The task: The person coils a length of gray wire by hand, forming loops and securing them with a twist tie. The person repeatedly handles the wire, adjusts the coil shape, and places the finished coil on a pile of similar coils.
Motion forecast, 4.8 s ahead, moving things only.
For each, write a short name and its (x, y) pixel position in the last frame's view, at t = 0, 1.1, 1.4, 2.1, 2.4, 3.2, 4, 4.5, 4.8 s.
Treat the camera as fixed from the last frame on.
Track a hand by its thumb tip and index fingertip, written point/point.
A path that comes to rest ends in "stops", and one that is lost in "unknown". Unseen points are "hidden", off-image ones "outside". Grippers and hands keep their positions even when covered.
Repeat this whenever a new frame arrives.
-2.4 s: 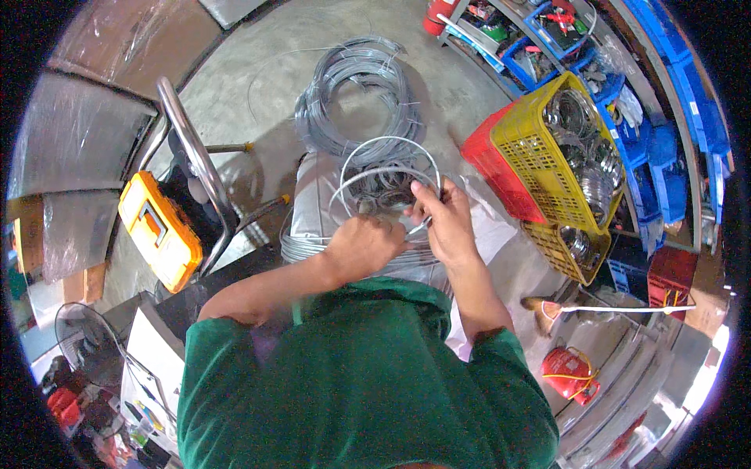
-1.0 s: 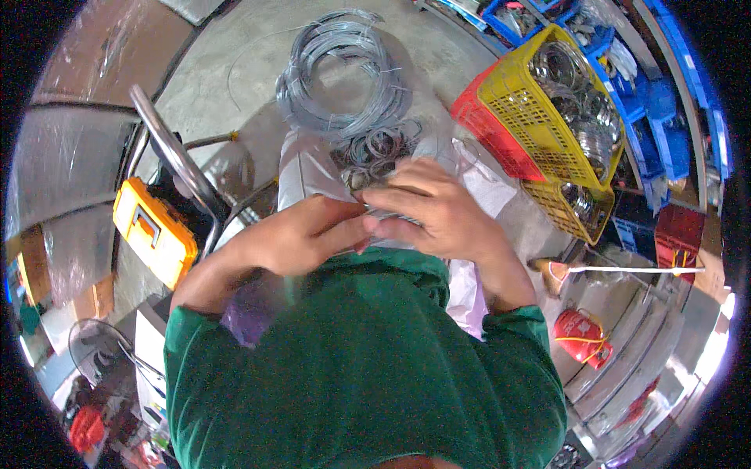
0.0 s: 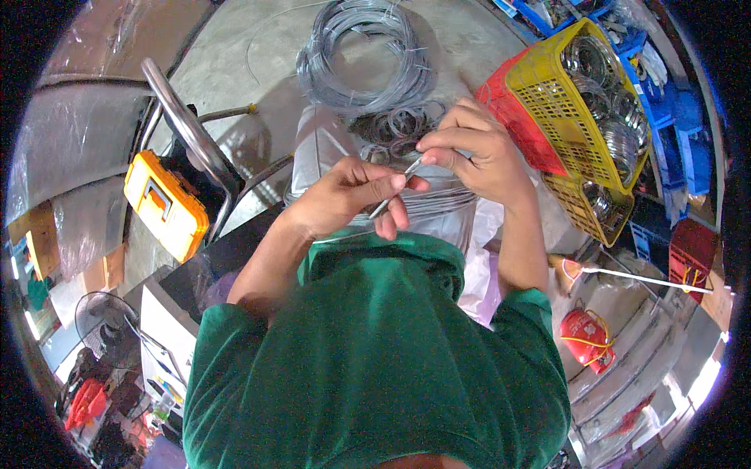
length of gray wire: (397, 188) (385, 50) (403, 63) (369, 90) (375, 92) (360, 78) (358, 63) (391, 92) (422, 5)
left hand: (402, 177)/(420, 190) (306, 89)/(353, 128) (421, 151)/(421, 136) (393, 149)/(386, 137) (407, 154)/(390, 143) (410, 111)/(357, 35) (428, 108)/(391, 51) (424, 113)/(405, 63) (413, 117)/(380, 75)
right hand: (425, 161)/(426, 148) (429, 119)/(422, 112) (405, 162)/(408, 152) (412, 147)/(432, 122) (402, 150)/(418, 114) (404, 127)/(399, 123) (403, 100)/(407, 71) (393, 128)/(380, 120) (474, 2)/(452, 30)

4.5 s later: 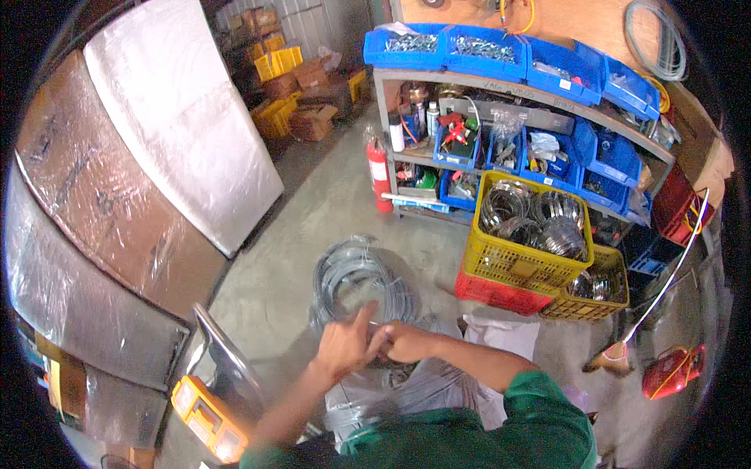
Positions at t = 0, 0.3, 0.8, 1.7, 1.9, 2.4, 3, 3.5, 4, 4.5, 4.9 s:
length of gray wire: (366, 325) (356, 275) (397, 267) (377, 322) (367, 327) (362, 344) (392, 339) (374, 297) (360, 313) (344, 314) (335, 349)
left hand: (385, 330)/(367, 306) (382, 334)/(357, 317) (338, 291)/(359, 282) (419, 334)/(424, 315) (426, 359)/(429, 336) (402, 364)/(403, 347) (361, 361)/(319, 339) (370, 311)/(352, 288) (378, 332)/(369, 331) (335, 327)/(334, 345) (327, 343)/(318, 342)
right hand: (376, 345)/(368, 343) (378, 261)/(375, 281) (424, 262)/(397, 278) (397, 304)/(378, 311) (403, 294)/(378, 306) (392, 320)/(383, 331) (383, 313)/(387, 324) (357, 282)/(387, 301) (343, 299)/(368, 317) (433, 274)/(426, 272) (458, 331)/(455, 324)

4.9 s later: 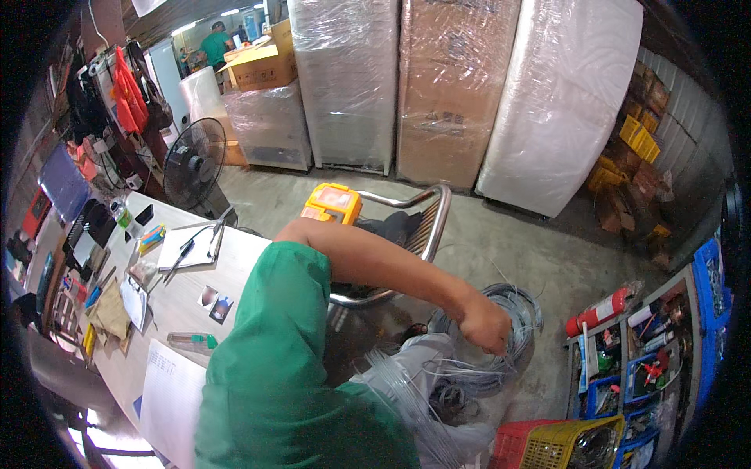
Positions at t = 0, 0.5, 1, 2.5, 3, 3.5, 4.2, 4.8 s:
length of gray wire: (487, 369) (464, 407) (484, 398) (679, 247) (610, 138) (546, 330) (493, 370) (476, 379)
left hand: (495, 362)/(487, 349) (468, 407)/(445, 404) (446, 383)/(419, 406) (677, 208)/(666, 222) (612, 84)/(607, 100) (527, 380)/(520, 371) (481, 403)/(474, 392) (455, 407)/(455, 399)
right hand: (507, 460)/(509, 452) (503, 405)/(508, 402) (526, 402)/(536, 391) (616, 303)/(660, 300) (530, 319)/(519, 310) (482, 385)/(486, 375) (484, 407)/(503, 392) (462, 413)/(473, 401)

